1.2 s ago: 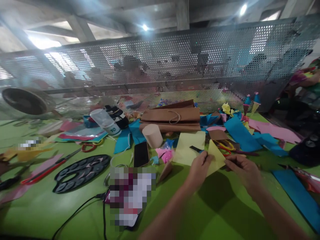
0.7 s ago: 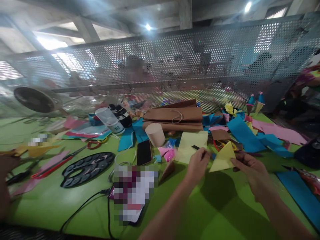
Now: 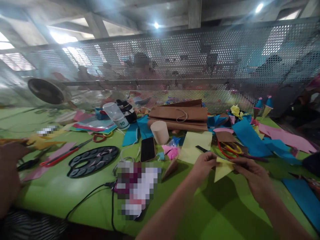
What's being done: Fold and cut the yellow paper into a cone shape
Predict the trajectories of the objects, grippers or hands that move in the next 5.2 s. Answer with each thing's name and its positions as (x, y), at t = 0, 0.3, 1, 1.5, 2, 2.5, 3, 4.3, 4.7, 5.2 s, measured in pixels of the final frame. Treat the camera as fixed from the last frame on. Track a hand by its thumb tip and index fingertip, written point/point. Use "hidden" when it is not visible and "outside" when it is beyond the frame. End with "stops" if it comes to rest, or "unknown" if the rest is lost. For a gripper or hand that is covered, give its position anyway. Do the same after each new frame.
folded yellow paper triangle: (223, 169) (223, 166) (222, 158) (225, 161) (224, 160) (225, 159) (228, 160) (235, 164) (232, 166) (215, 151)
left hand: (223, 162)/(219, 162) (222, 159)/(225, 166) (225, 160)/(219, 164) (227, 163)/(222, 166) (223, 162)/(218, 164) (224, 158)/(224, 162) (226, 165)/(224, 170) (226, 163)/(226, 172) (228, 167)/(227, 171) (215, 151)/(210, 160)
right hand: (234, 165)/(233, 161) (235, 165)/(234, 164) (240, 161)/(235, 156) (235, 161)/(234, 165) (231, 165)/(230, 165) (226, 167)/(224, 162) (230, 164)/(231, 164) (242, 160)/(243, 158) (233, 163)/(234, 161) (253, 154)/(251, 156)

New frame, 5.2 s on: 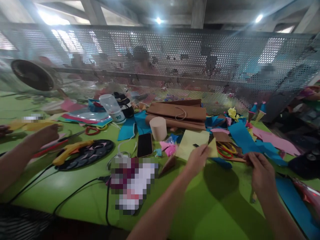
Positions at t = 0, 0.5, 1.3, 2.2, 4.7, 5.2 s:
folded yellow paper triangle: (213, 149) (216, 151) (205, 147) (201, 146) (211, 152) (211, 152)
red and yellow scissors: (225, 149) (225, 149) (222, 145) (232, 156) (227, 170) (228, 170)
left hand: (212, 149)/(207, 157) (215, 150)/(211, 158) (205, 142)/(205, 145) (200, 138)/(199, 140) (209, 144)/(206, 147) (209, 144)/(206, 148)
right hand: (247, 153)/(245, 155) (220, 158)/(222, 162) (220, 144)/(221, 141) (231, 161)/(227, 152) (221, 168)/(217, 157) (221, 168)/(216, 160)

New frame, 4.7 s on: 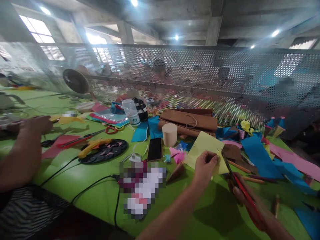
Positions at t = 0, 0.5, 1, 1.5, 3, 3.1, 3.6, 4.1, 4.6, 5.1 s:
folded yellow paper triangle: (222, 165) (223, 165) (222, 165) (222, 165) (227, 171) (228, 173) (230, 171) (220, 161) stops
red and yellow scissors: (240, 189) (241, 189) (240, 188) (241, 188) hidden (247, 181) (251, 181) (245, 181) (243, 185) (244, 186)
left hand: (221, 156)/(217, 159) (221, 157)/(217, 160) (221, 156)/(217, 160) (221, 156)/(216, 160) (226, 162)/(222, 164) (229, 165)/(225, 167) (235, 170)/(226, 173) (223, 157)/(217, 161) stops

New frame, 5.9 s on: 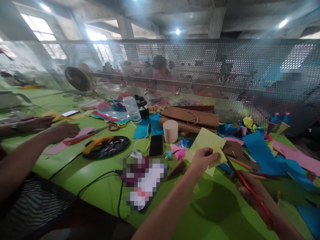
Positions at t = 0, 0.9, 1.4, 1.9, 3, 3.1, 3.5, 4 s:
folded yellow paper triangle: (220, 156) (221, 158) (234, 183) (231, 173) (232, 172) (230, 170) (229, 167) (232, 163)
red and yellow scissors: (243, 182) (247, 178) (259, 176) (262, 176) (260, 176) (263, 174) (249, 166) (246, 167)
left hand: (223, 153)/(218, 157) (224, 155)/(218, 159) (234, 183)/(231, 187) (230, 164)/(223, 165) (230, 163)/(224, 164) (228, 160)/(222, 162) (224, 157)/(219, 160) (224, 160)/(221, 160)
right hand: (235, 186)/(231, 177) (238, 176)/(235, 173) (242, 175)/(250, 164) (245, 174)/(251, 163) (245, 175)/(251, 164) (252, 169)/(255, 160) (251, 167)/(251, 157) (251, 167)/(249, 163)

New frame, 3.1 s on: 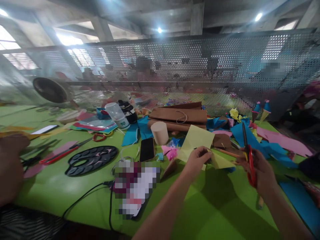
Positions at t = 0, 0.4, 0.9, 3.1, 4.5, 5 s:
folded yellow paper triangle: (221, 161) (220, 159) (221, 155) (232, 152) stops
red and yellow scissors: (249, 160) (238, 155) (235, 156) (246, 163) stops
flat yellow paper sheet: (197, 142) (197, 142) (197, 142) (199, 140) (214, 202) (217, 222)
left hand: (215, 153)/(211, 155) (211, 151)/(208, 154) (212, 153)/(210, 154) (193, 146)/(189, 137) (200, 202)/(188, 173) outside
right hand: (238, 158)/(240, 149) (239, 156)/(239, 146) (239, 155)/(237, 152) (245, 151)/(253, 142) (241, 224)/(224, 211) (256, 237)/(233, 224)

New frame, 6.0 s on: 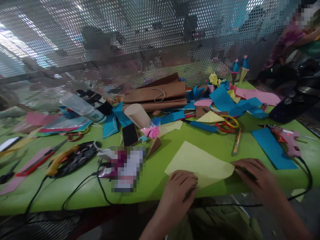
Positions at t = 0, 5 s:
flat yellow paper sheet: (198, 165) (190, 176)
left hand: (193, 188)/(198, 190) (182, 197)/(181, 182)

